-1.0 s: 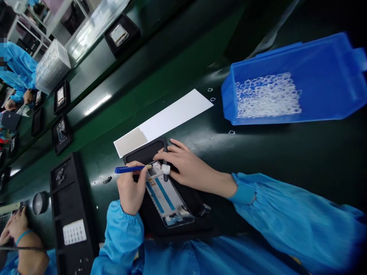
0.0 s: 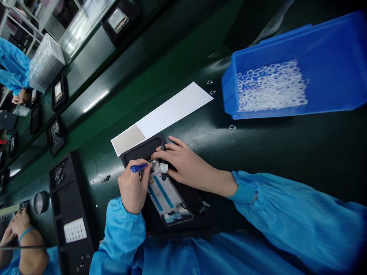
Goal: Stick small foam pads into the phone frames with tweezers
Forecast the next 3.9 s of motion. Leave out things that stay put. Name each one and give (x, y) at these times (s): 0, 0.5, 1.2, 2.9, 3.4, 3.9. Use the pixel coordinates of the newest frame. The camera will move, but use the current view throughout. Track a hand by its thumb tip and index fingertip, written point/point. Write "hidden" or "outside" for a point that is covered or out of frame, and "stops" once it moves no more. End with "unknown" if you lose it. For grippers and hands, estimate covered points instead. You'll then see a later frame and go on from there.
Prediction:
blue pen-like tool with cream tip: (140, 167) (121, 177) (104, 180) (109, 184) (75, 202) (83, 201)
black tweezers with white pad: (163, 163) (165, 166) (165, 164) hidden hidden (127, 195)
left hand: (148, 164)/(146, 164) (126, 175)/(131, 172) (102, 177)/(114, 172) (103, 183)/(111, 174) (77, 204)/(69, 204) (82, 205)/(82, 201)

